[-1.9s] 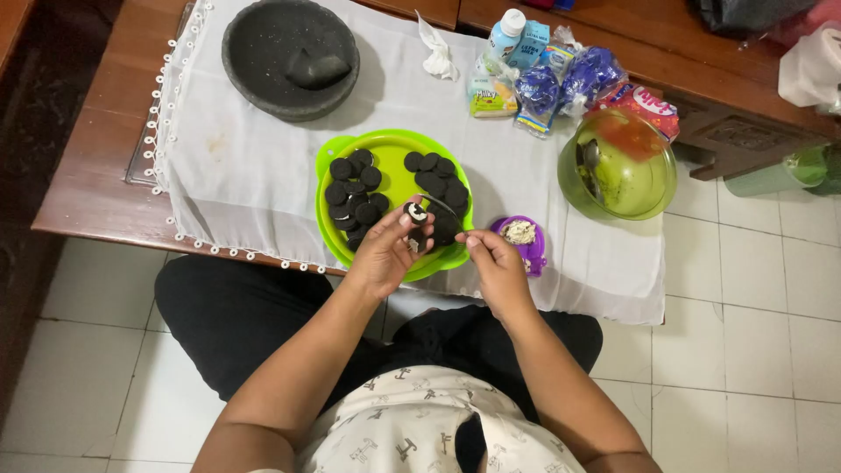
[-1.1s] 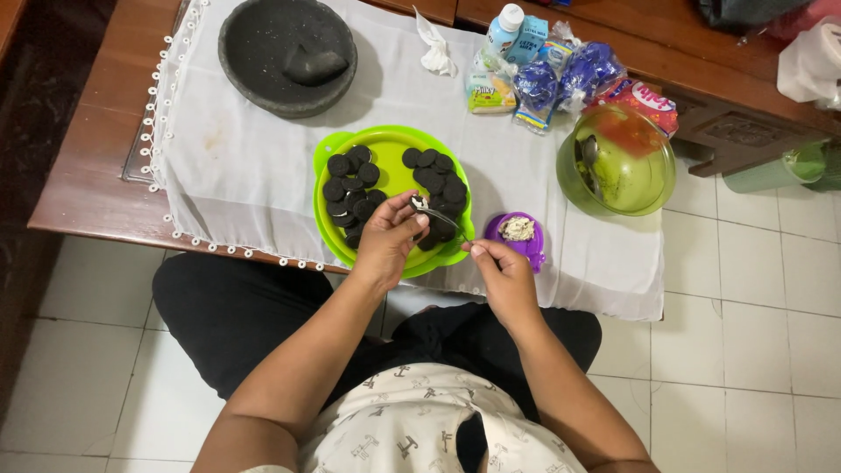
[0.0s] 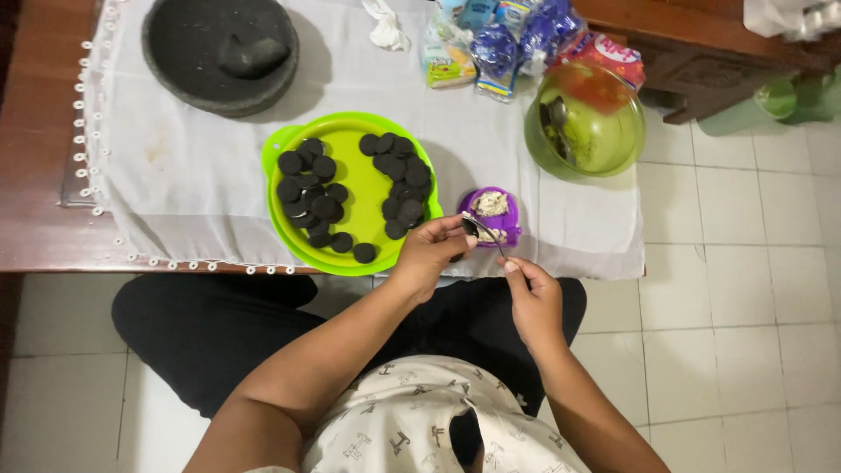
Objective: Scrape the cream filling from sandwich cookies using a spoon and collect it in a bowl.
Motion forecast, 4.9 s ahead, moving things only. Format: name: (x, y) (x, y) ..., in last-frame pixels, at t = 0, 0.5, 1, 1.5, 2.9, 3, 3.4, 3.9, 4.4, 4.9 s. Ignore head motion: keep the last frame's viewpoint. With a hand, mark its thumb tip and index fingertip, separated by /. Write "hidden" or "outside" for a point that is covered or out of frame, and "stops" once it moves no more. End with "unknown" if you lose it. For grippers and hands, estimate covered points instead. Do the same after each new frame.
metal spoon: (490, 235) (509, 251) (505, 256) (513, 268) (524, 242) (516, 236) (475, 217) (437, 197) (444, 226) (519, 231)
dark cookie half with cream: (469, 227) (486, 246) (486, 255) (478, 254) (486, 249) (493, 256) (460, 255) (422, 219) (418, 216) (414, 212)
dark cookie half with cream: hidden (476, 267) (475, 269) (467, 267) (471, 273) (475, 277) (441, 278) (387, 252) (439, 247) (500, 246)
left hand: (475, 241)/(467, 218) (493, 252)/(490, 244) (497, 253)/(493, 252) (488, 246)/(485, 249) (487, 243)/(486, 253) (493, 247)/(490, 258) (456, 246)/(459, 257) (341, 207)/(375, 200) (412, 214)/(429, 203) (498, 256)/(499, 242)
right hand: (509, 264)/(502, 256) (520, 273)/(517, 269) (519, 278)/(506, 281) (530, 287)/(521, 287) (521, 263)/(521, 254) (512, 256)/(511, 247) (466, 254)/(470, 245) (426, 234)/(432, 212) (433, 263)/(440, 235) (496, 261)/(505, 250)

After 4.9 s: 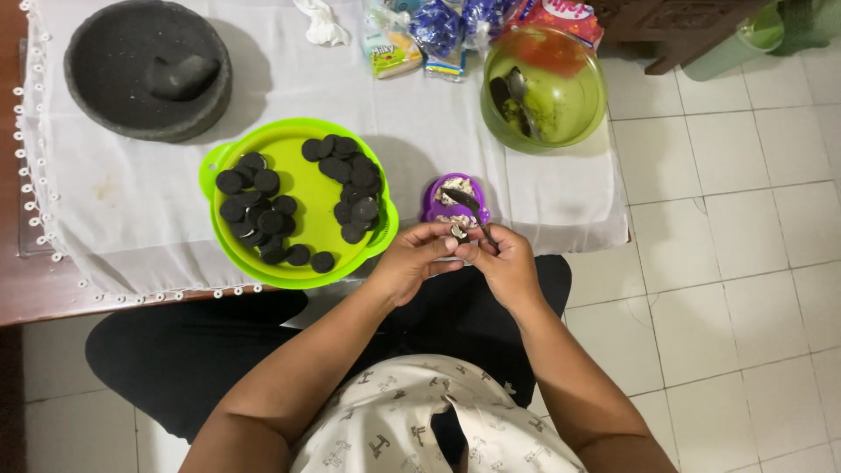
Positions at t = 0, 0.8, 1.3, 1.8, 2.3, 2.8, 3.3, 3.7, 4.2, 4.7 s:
metal spoon: (474, 213) (480, 239) (480, 238) (493, 233) (476, 252) (486, 237) (491, 235) (485, 237) (496, 233) (491, 232)
dark cookie half with cream: (459, 231) (462, 227) (461, 224) (459, 226) (455, 228) (446, 232) (436, 227) (425, 228) stops
left hand: (456, 242)/(457, 227) (462, 230)/(458, 222) (462, 228)/(457, 215) (461, 231)/(455, 221) (460, 226)/(456, 222) (454, 239)/(445, 224) (448, 233)/(441, 222) (436, 226)/(431, 223) (444, 226)/(434, 223) (443, 226)/(435, 223)
right hand: (455, 247)/(465, 234) (494, 261)/(487, 254) (495, 262)/(488, 255) (503, 253)/(492, 260) (493, 266)/(484, 270) (510, 254)/(503, 247) (513, 253)/(509, 248) (504, 250)/(499, 245) (521, 252)/(518, 246) (511, 248)/(511, 241)

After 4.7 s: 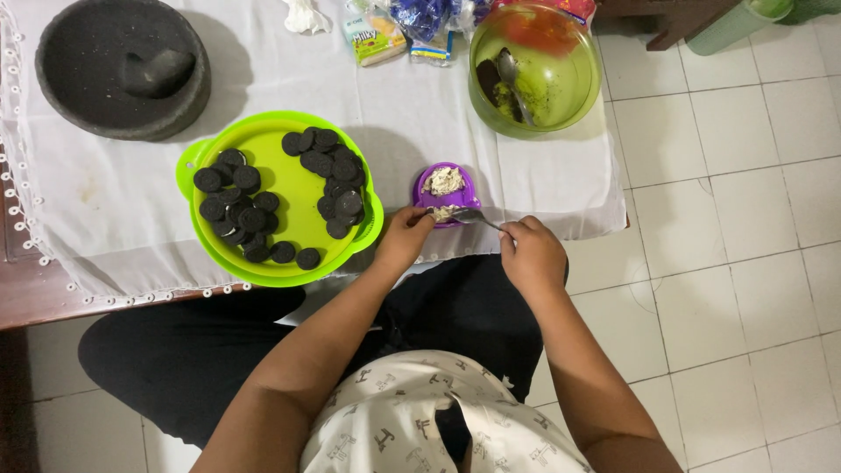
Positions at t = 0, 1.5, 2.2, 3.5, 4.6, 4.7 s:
metal spoon: (482, 221) (473, 220) (501, 212) (444, 208) (485, 205) (493, 195)
chocolate sandwich cookie with cream: (307, 259) (307, 259) (307, 259) (322, 252) (458, 214) (462, 211)
left hand: (434, 216)/(427, 213) (434, 217)/(427, 214) (433, 217)/(428, 214) (310, 262)/(320, 247) (449, 224)/(448, 212) (450, 225)/(450, 212)
right hand: (502, 236)/(503, 229) (500, 220)/(498, 225) (529, 206)/(528, 209) (459, 230)/(456, 222) (469, 220)/(469, 213) (476, 215)/(476, 208)

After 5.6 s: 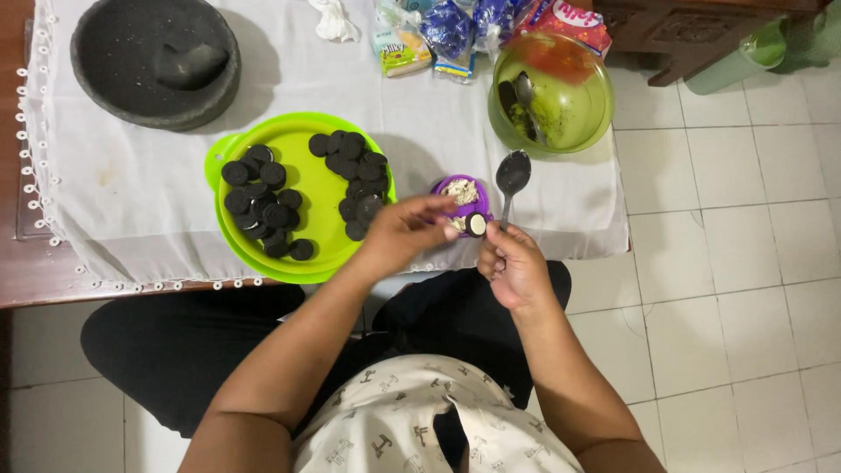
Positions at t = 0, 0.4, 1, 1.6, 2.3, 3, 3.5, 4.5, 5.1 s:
metal spoon: (509, 193) (494, 195) (475, 229) (485, 236) (493, 237) (473, 255) (484, 240) (484, 220) (469, 218)
chocolate sandwich cookie with cream: (476, 225) (469, 232) (450, 205) (468, 220) (462, 222) (449, 228) (434, 232) hidden hidden
left hand: (456, 237)/(454, 201) (470, 252)/(466, 216) (458, 222)/(446, 193) (475, 237)/(466, 212) (468, 237)/(460, 214) (458, 224)/(452, 218) (443, 240)/(439, 224) (346, 156)/(344, 141) (296, 247)/(309, 238)
right hand: (487, 226)/(487, 229) (476, 229)/(482, 239) (491, 258)/(485, 251) (494, 265)/(490, 258) (502, 259)/(490, 265) (491, 267)/(481, 275) (504, 255)/(497, 247) (509, 243)/(502, 234) (492, 237)/(485, 229)

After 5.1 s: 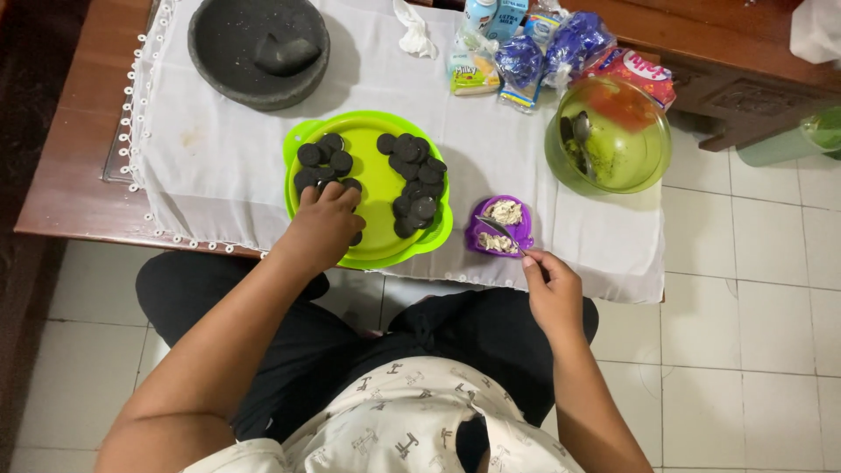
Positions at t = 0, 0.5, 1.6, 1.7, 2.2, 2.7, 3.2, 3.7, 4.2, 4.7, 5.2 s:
metal spoon: (510, 238) (509, 244) (493, 243) (494, 242) (542, 220) (510, 222) (514, 229) (521, 254) (515, 262) (519, 261) (522, 260)
chocolate sandwich cookie with cream: (355, 236) (364, 240) (487, 249) (487, 250) (484, 248) (491, 240) (498, 233) (504, 226) (506, 235) (511, 237) (511, 230)
plain dark cookie half: hidden hidden hidden hidden (502, 239) (428, 211) (392, 198) (388, 190) stops
left hand: (341, 236)/(354, 230) (362, 236)/(368, 229) (480, 249)/(475, 241) (483, 250)/(477, 240) (476, 251)/(481, 230) (430, 221)/(423, 204) (399, 202)/(387, 186) (497, 242)/(492, 216) (503, 251)/(495, 223) (510, 254)/(502, 230) (509, 247)/(502, 224)
right hand: (530, 259)/(524, 251) (525, 264)/(522, 255) (485, 255)/(489, 248) (486, 254)/(489, 247) (515, 247)/(514, 245) (490, 242)/(488, 237) (511, 251)/(500, 249) (528, 288)/(519, 280) (522, 290)/(520, 282) (524, 285)/(522, 279) (528, 295)/(524, 287)

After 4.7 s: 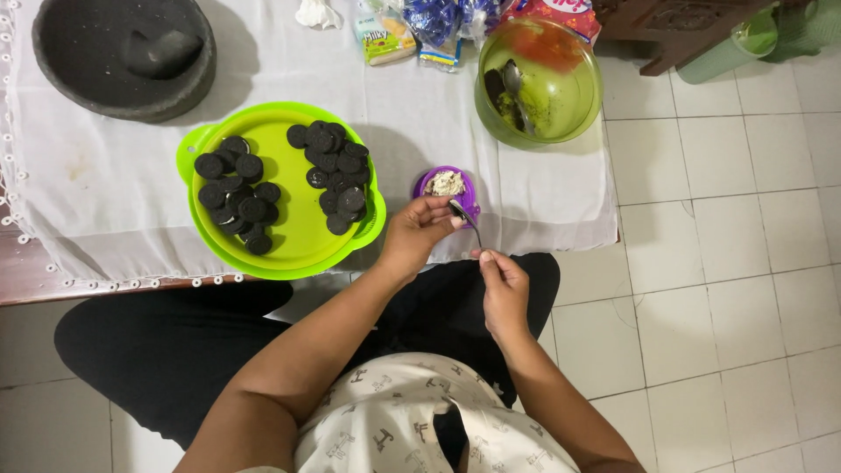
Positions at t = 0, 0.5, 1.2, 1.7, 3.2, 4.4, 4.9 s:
metal spoon: (473, 227) (476, 226) (477, 224) (469, 244) (479, 233) (481, 233) (498, 224)
chocolate sandwich cookie with cream: (455, 208) (451, 201) (460, 224) (451, 228) (429, 218) (419, 223) (420, 223)
left hand: (462, 222)/(451, 199) (460, 215)/(449, 193) (467, 229)/(462, 218) (459, 223)/(454, 217) (433, 226)/(430, 209) stops
right hand: (482, 252)/(479, 245) (488, 260)/(483, 252) (491, 244)/(483, 255) (491, 260)/(484, 268) (503, 248)/(497, 243) (507, 252)/(502, 245) (521, 245)/(515, 237)

